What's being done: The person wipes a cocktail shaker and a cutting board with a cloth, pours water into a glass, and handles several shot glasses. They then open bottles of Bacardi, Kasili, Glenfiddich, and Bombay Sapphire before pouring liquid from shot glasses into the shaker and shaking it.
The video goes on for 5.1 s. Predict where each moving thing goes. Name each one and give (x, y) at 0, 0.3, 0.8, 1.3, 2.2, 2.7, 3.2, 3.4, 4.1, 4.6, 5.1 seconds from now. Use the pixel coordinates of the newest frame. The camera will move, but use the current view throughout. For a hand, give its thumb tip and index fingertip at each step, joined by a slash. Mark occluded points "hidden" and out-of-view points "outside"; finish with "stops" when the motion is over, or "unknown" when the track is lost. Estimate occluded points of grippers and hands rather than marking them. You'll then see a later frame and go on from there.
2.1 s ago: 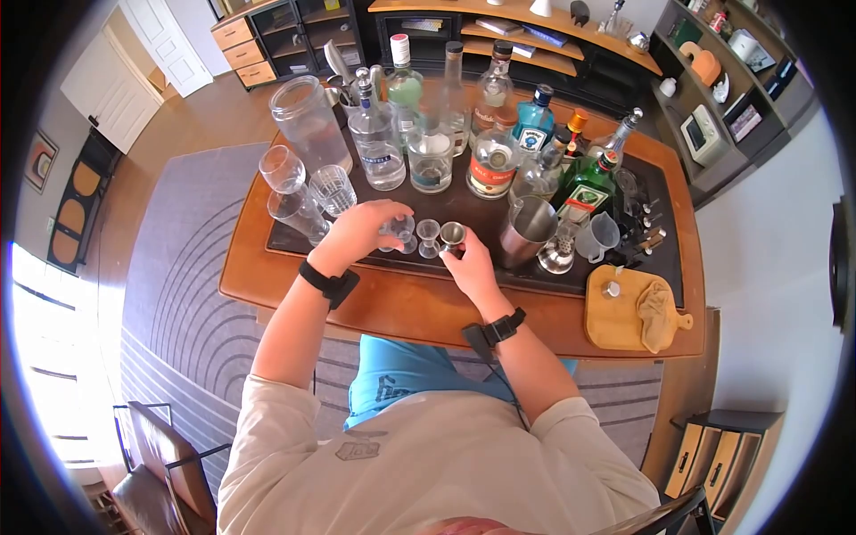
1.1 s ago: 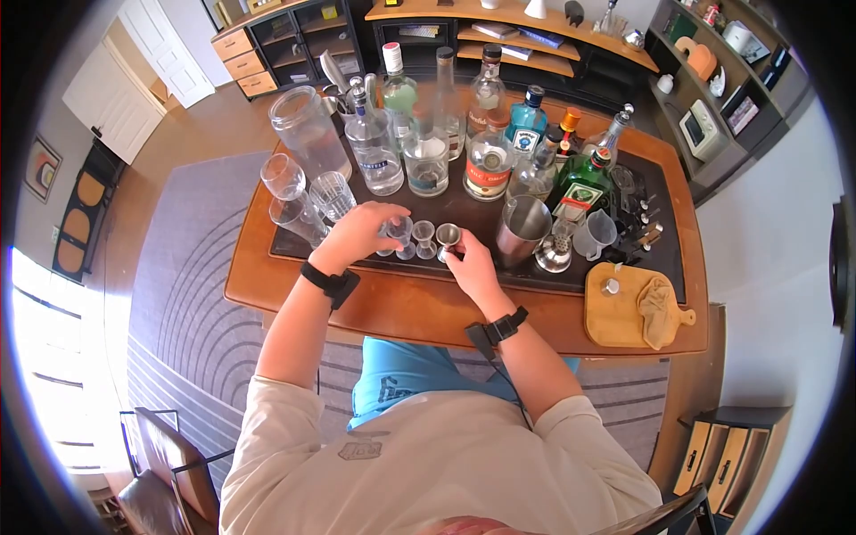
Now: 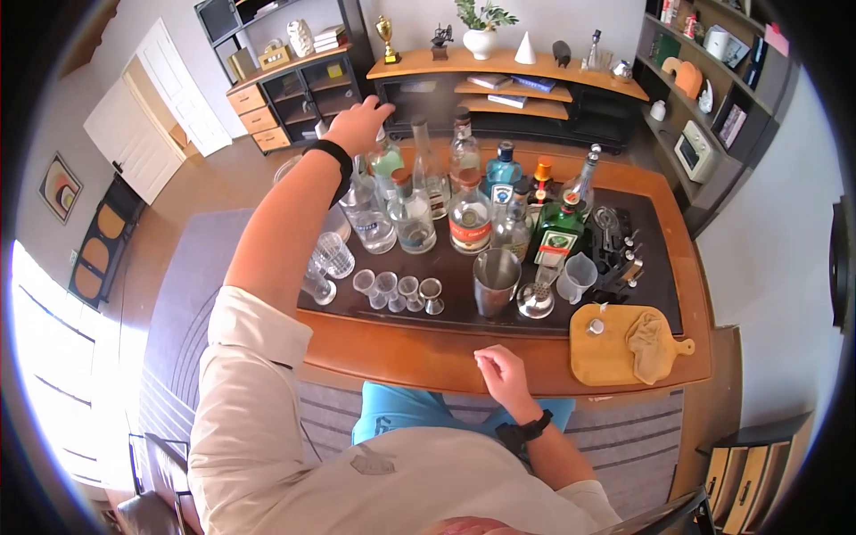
Bacardi rum bottle: (385, 160) (387, 160) (373, 115) (307, 76) (446, 349) (450, 393) (445, 417) (442, 399) (440, 343) (436, 334) (442, 334)
white Bacardi bottle cap: hidden hidden hidden hidden outside outside outside outside (471, 1) hidden hidden
left hand: (375, 148)/(389, 110) (372, 151)/(384, 134) (349, 90)/(357, 75) (259, 3)/outside (439, 118)/(448, 34) (418, 341)/(462, 134) (401, 435)/(419, 199) (401, 354)/(399, 174) (420, 244)/(429, 186) (411, 214)/(416, 179) (427, 207)/(432, 177)
right hand: (481, 358)/(478, 354) (481, 360)/(478, 357) (480, 360)/(477, 357) (458, 337)/(456, 326) (425, 453)/(433, 329) (421, 468)/(436, 366) (416, 485)/(438, 377) (415, 475)/(441, 367) (427, 436)/(436, 330) (422, 420)/(436, 326) (426, 420)/(441, 328)

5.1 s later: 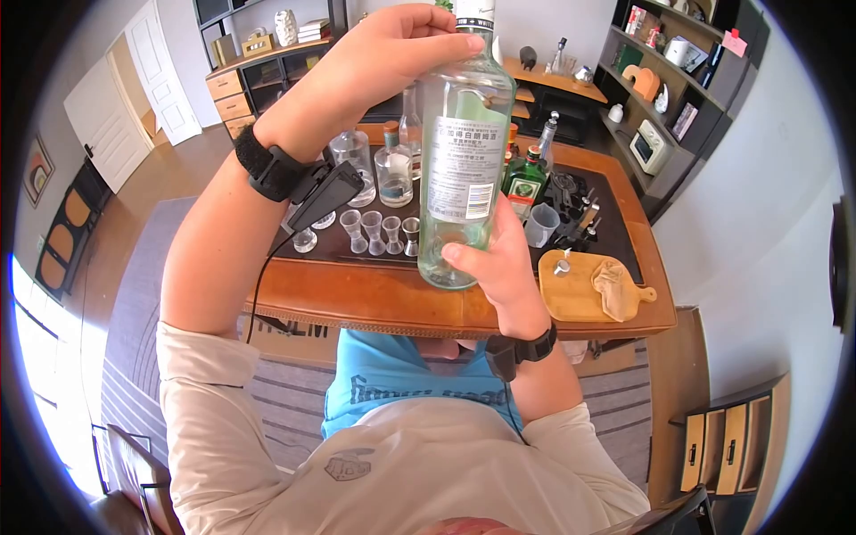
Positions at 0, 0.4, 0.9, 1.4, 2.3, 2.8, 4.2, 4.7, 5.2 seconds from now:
Bacardi rum bottle: (463, 158) (472, 158) (475, 167) (461, 171) (430, 184) (418, 186) (413, 190) (431, 202) (421, 219)
white Bacardi bottle cap: hidden hidden hidden (463, 36) (401, 67) (383, 82) (370, 75) (383, 83) (420, 121)
left hand: (479, 42)/(470, 47) (481, 53)/(479, 50) (481, 61)/(480, 58) (461, 109)/(436, 74) (405, 185)/(402, 137) (391, 169)/(406, 161) (436, 207)/(403, 153) (424, 224)/(420, 159) (423, 221)/(405, 172)
right hand: (445, 249)/(454, 175) (449, 247)/(463, 178) (448, 253)/(470, 179) (434, 247)/(470, 186) (425, 279)/(445, 213) (411, 267)/(454, 211) (436, 264)/(430, 225) (475, 241)/(417, 265) (406, 282)/(425, 239)

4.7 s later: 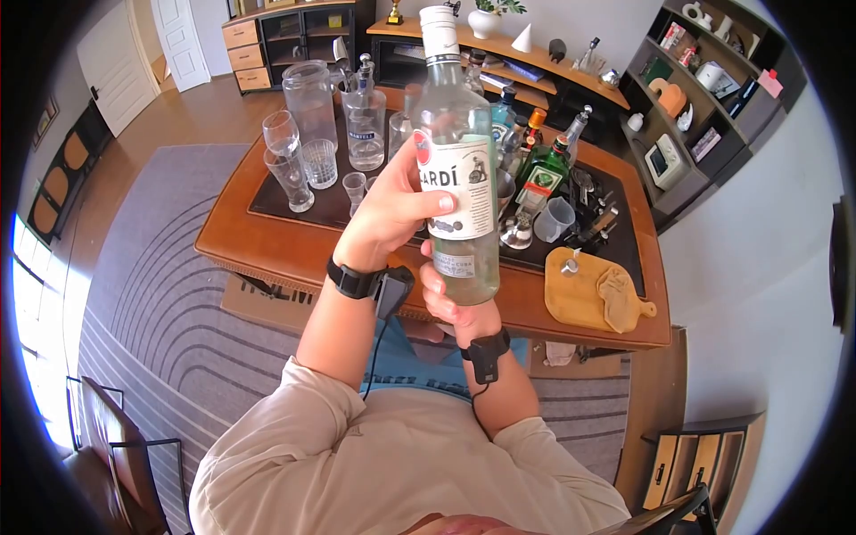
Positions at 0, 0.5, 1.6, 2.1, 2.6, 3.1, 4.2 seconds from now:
Bacardi rum bottle: (457, 174) (438, 192) (383, 225) (378, 221) (379, 220) (390, 218) (397, 216)
white Bacardi bottle cap: (437, 19) (461, 78) hidden (377, 167) (381, 170) (428, 126) (566, 285)
left hand: (452, 198)/(451, 123) (443, 195)/(429, 137) (405, 180)/(402, 164) (403, 189)/(405, 175) (406, 182)/(402, 164) (405, 185)/(403, 174) (386, 179)/(398, 163)
right hand: (495, 226)/(429, 244) (409, 261)/(436, 215) (371, 143)/(396, 143) (375, 164)/(374, 146) (385, 170)/(372, 157) (433, 145)/(417, 128) (501, 265)/(518, 226)

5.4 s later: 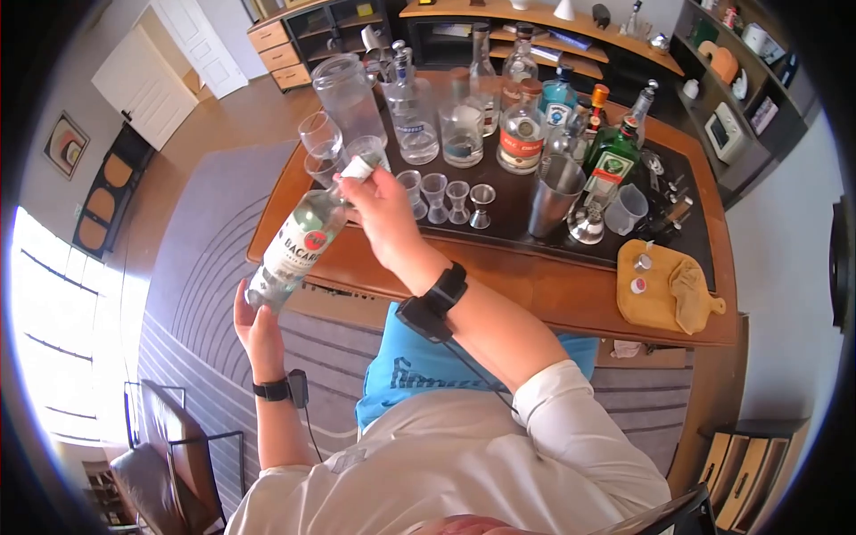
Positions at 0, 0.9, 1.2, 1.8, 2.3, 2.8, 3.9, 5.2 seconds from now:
Bacardi rum bottle: (302, 238) (310, 243) (311, 241) (311, 238) (312, 237) (318, 234) (476, 218) (493, 214)
white Bacardi bottle cap: (638, 285) (638, 285) (638, 285) (638, 285) (638, 285) (638, 285) (638, 285) (467, 148)
left hand: (265, 305)/(247, 278) (262, 300)/(239, 275) (257, 296)/(235, 270) (255, 289)/(234, 264) (255, 289)/(234, 264) (266, 290)/(249, 268) (490, 272)/(482, 232) (486, 270)/(474, 221)
right hand: (346, 180)/(344, 168) (372, 188)/(362, 185) (375, 187)/(365, 184) (379, 186)/(369, 185) (379, 186)/(370, 185) (372, 187)/(363, 184) (472, 195)/(480, 167) (478, 150)/(455, 131)

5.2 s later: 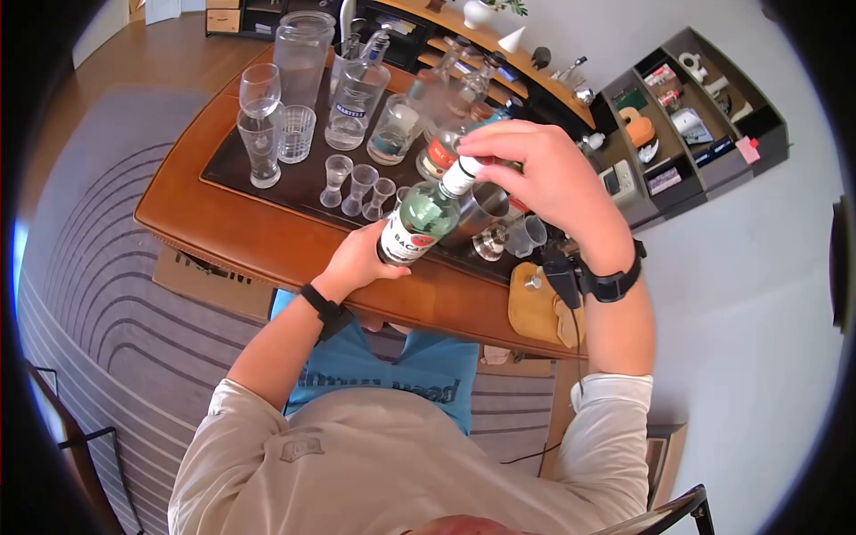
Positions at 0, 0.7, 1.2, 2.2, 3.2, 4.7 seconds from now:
Bacardi rum bottle: (423, 219) (435, 221) (432, 222) (423, 224) outside (396, 61)
white Bacardi bottle cap: (471, 162) (466, 164) (460, 164) (493, 188) outside hidden
left hand: (406, 272)/(400, 222) (404, 273)/(399, 224) (404, 273)/(398, 225) (415, 280)/(399, 229) (485, 10)/outside outside/(409, 13)
right hand: (482, 168)/(466, 144) (469, 170)/(461, 144) (455, 183)/(455, 144) (471, 213)/(487, 184) outside (414, 11)/(426, 0)

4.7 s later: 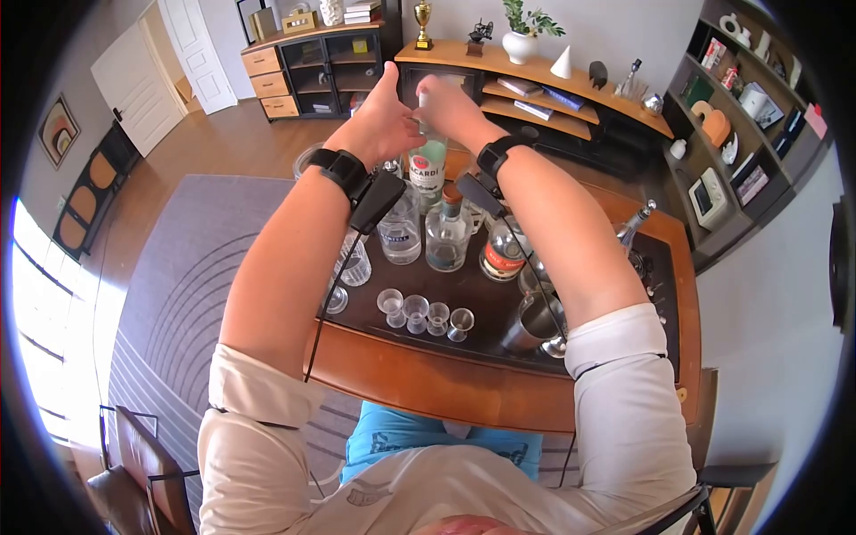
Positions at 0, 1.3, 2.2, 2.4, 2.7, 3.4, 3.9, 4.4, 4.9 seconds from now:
clear Kasili bottle with red label: hidden (475, 189) (495, 89) (499, 77) (503, 235) (478, 373) (485, 381) (495, 381) (499, 386)
left hand: (391, 65)/(411, 118) (344, 86)/(394, 113) (392, 120)/(423, 147) (411, 139)/(447, 168) (390, 326)/(455, 285) (479, 470)/(423, 429) (485, 471)/(425, 438) (496, 467)/(439, 437) (501, 471)/(443, 446)
right hand: (415, 113)/(424, 94) (473, 154)/(476, 139) (503, 1)/outside outside (669, 62)/outside (561, 280)/(518, 280) (582, 277)/(540, 284) (599, 276)/(566, 276) (602, 278)/(567, 280)

